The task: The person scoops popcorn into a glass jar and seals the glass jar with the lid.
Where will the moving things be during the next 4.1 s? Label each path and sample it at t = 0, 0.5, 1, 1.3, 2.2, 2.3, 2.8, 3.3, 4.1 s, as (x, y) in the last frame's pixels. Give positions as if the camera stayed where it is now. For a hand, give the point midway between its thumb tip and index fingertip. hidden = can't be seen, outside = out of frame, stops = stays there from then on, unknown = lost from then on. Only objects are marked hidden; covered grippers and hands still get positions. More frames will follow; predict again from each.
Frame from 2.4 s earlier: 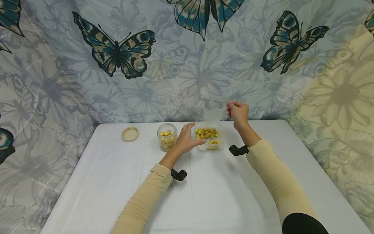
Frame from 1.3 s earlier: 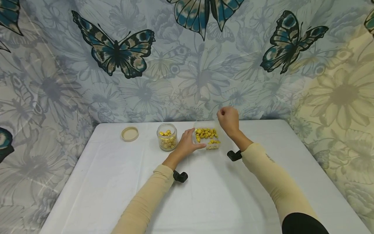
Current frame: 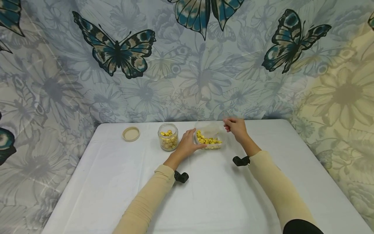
right hand: (229, 120) (230, 127) (230, 130) (230, 129) (231, 127) (231, 127) (230, 124) (232, 125) (233, 125)

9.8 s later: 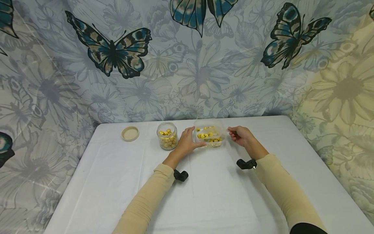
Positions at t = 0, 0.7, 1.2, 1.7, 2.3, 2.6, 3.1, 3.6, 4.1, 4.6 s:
translucent plastic scoop: (212, 134) (212, 132) (213, 130) (211, 127) (209, 123) (209, 121) (205, 118) (198, 116) (190, 118) (186, 120)
right hand: (233, 129) (235, 127) (236, 125) (235, 123) (234, 118) (234, 115) (229, 112) (222, 110) (214, 111) (211, 113)

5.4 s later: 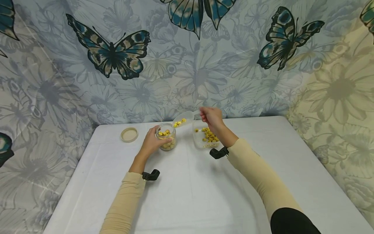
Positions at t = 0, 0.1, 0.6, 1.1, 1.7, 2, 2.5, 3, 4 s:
translucent plastic scoop: (183, 118) (184, 118) (182, 117) (181, 116) (180, 117) (181, 116) (182, 117) (187, 115) (205, 119)
right hand: (204, 109) (204, 108) (201, 105) (197, 102) (197, 103) (198, 104) (200, 104) (208, 104) (227, 113)

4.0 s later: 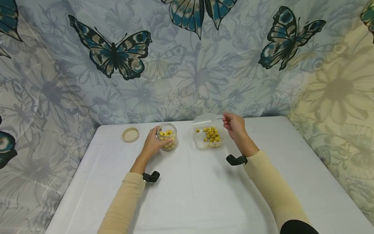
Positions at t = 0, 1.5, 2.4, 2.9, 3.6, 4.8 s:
translucent plastic scoop: (206, 119) (210, 133) stops
right hand: (228, 113) (231, 128) (229, 123) (220, 122) (199, 125) (174, 131)

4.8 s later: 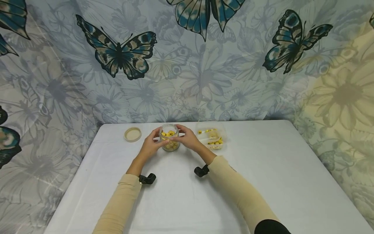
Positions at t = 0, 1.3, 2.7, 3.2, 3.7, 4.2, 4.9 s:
round beige jar lid: (133, 135) (133, 135) (133, 135) (134, 133) (134, 133) (138, 133) (146, 133)
left hand: (170, 134) (166, 133) (139, 129) (137, 133) (138, 134) (142, 133) (150, 133)

